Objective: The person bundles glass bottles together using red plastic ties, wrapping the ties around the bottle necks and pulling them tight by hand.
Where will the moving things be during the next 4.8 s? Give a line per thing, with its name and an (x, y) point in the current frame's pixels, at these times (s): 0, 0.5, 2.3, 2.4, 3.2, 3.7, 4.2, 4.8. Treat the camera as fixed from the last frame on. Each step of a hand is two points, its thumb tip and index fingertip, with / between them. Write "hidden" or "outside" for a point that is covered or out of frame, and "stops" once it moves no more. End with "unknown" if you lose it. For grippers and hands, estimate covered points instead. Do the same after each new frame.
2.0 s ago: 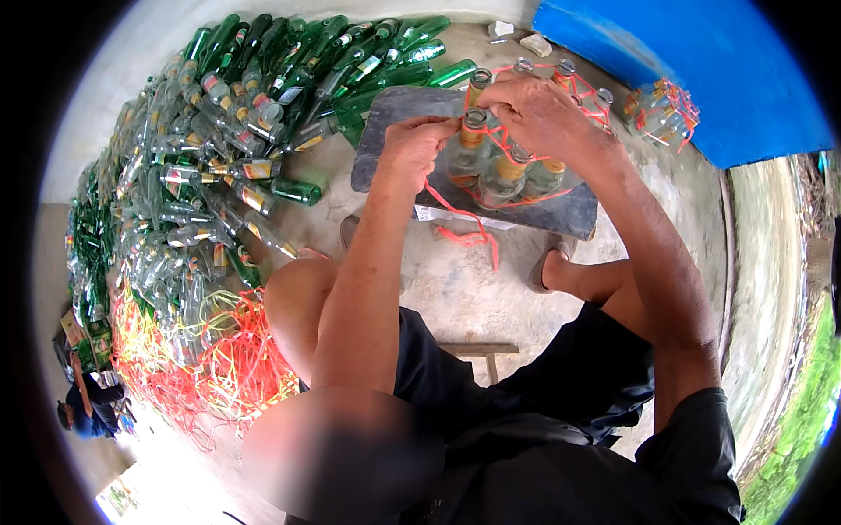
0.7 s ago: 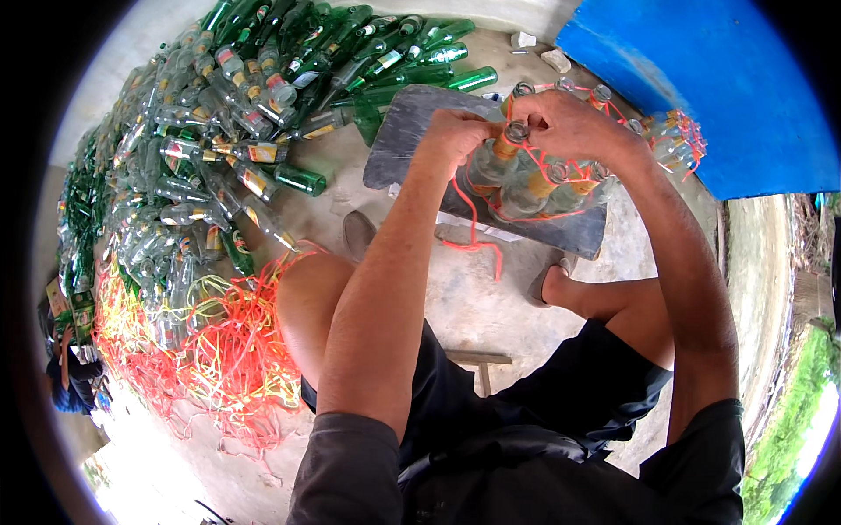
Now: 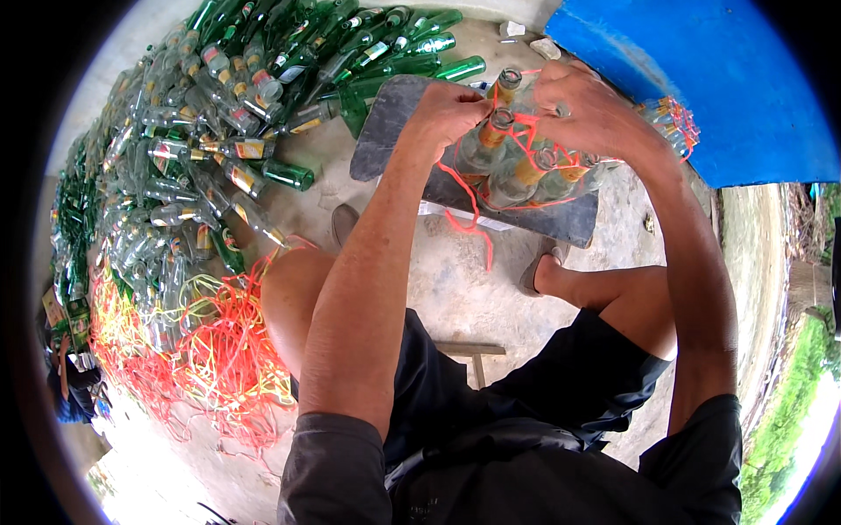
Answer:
bundle of clear glass bottles: (532, 147) (531, 144) (530, 142) (531, 142) (545, 134) (548, 133) (544, 135) (550, 131)
red plastic tie: (460, 181) (469, 166) (471, 158) (472, 158) (460, 153) (458, 153) (457, 158) (467, 193)
left hand: (495, 108)/(488, 114) (494, 98)/(491, 97) (501, 101)/(505, 77) (501, 101)/(505, 76) (477, 91)/(499, 68) (478, 86)/(506, 71) (465, 100)/(486, 82) (493, 141)/(500, 114)
right hand: (547, 121)/(558, 115) (571, 117)/(574, 115) (569, 112)/(572, 114) (569, 113)/(572, 114) (576, 157)/(583, 142) (566, 169)/(589, 161) (577, 158)/(592, 149) (604, 168)/(602, 138)

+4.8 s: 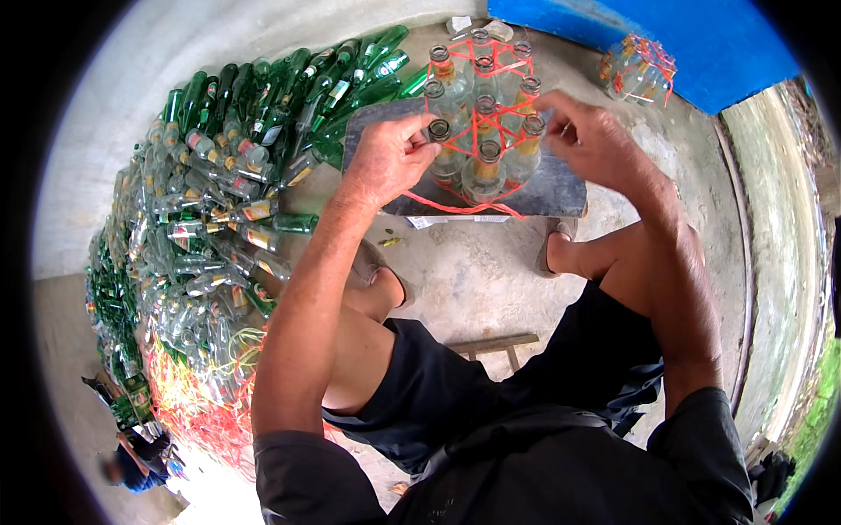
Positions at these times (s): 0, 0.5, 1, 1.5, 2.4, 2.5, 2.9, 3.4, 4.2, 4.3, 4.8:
bundle of clear glass bottles: (484, 118) (486, 117) (483, 108) (479, 110) (489, 114) (489, 114) (478, 116) (473, 116) (465, 118) stops
red plastic tie: (428, 202) (435, 203) (461, 223) (441, 234) (380, 184) (386, 189) (455, 134) (444, 133) (456, 132) (456, 133) (463, 132)
left hand: (435, 147)/(434, 120) (447, 152)/(444, 128) (482, 159)/(475, 137) (474, 157)/(468, 138) (463, 123)/(456, 122) (462, 126)/(456, 125) (456, 132)/(450, 133) (453, 147)/(451, 146) (460, 142)/(461, 146) (459, 141)/(460, 147) (464, 130)/(463, 146)
right hand: (551, 133)/(537, 104) (541, 134)/(529, 107) (558, 104)/(540, 75) (524, 146)/(525, 124) (519, 146)/(518, 127) (518, 146)/(517, 127) (520, 147)/(517, 125) (520, 146)/(522, 124) (506, 121)/(487, 111) (497, 116)/(477, 114) (482, 117)/(468, 124)

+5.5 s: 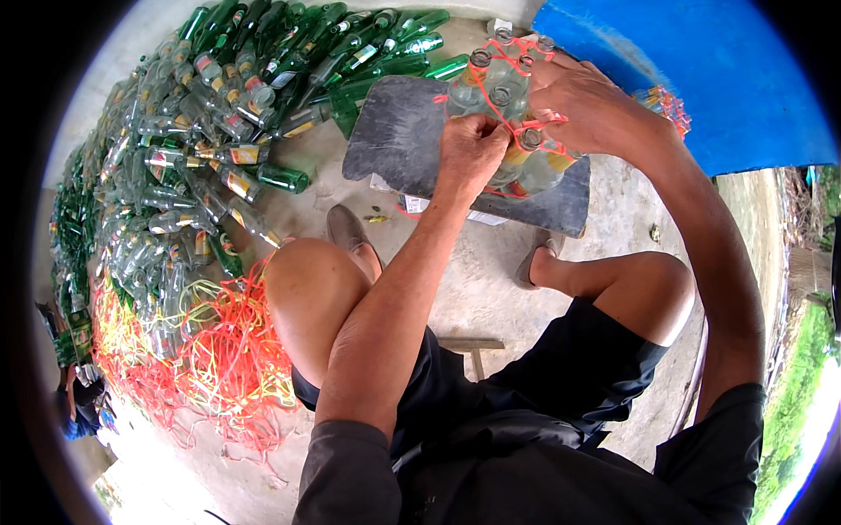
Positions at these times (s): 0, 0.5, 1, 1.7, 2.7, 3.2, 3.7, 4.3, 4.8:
bundle of clear glass bottles: (514, 115) (522, 115) (522, 118) (527, 117) (522, 119) (526, 123) (538, 130) (531, 127) (527, 124)
red plastic tie: (513, 129) (514, 128) (510, 128) (448, 198) (488, 133) (462, 206) (467, 147) (447, 147) (441, 147)
left hand: (512, 125)/(507, 136) (510, 128)/(513, 133) (507, 129)/(506, 127) (482, 116)/(487, 84) (507, 143)/(500, 120) (498, 134)/(491, 121) (517, 109)/(510, 105) (503, 104)/(499, 100) (479, 97)/(475, 95)
right hand: (556, 119)/(560, 119) (577, 96)/(575, 94) (557, 86)/(554, 87) (571, 160)/(577, 138) (593, 133)/(587, 107) (563, 154)/(563, 133) (556, 151)/(558, 136) stops

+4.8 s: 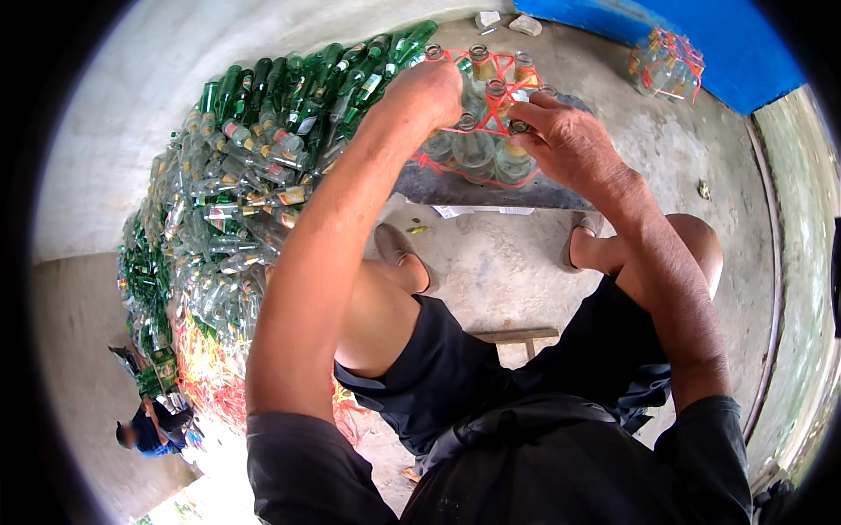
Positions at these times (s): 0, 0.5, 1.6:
red plastic tie: (426, 160) (453, 126) (416, 155)
left hand: (442, 106)/(442, 104) (448, 125)/(447, 126) (468, 124)/(468, 127)
right hand: (521, 137)/(512, 113) (525, 136)/(517, 116) (539, 127)/(525, 107)

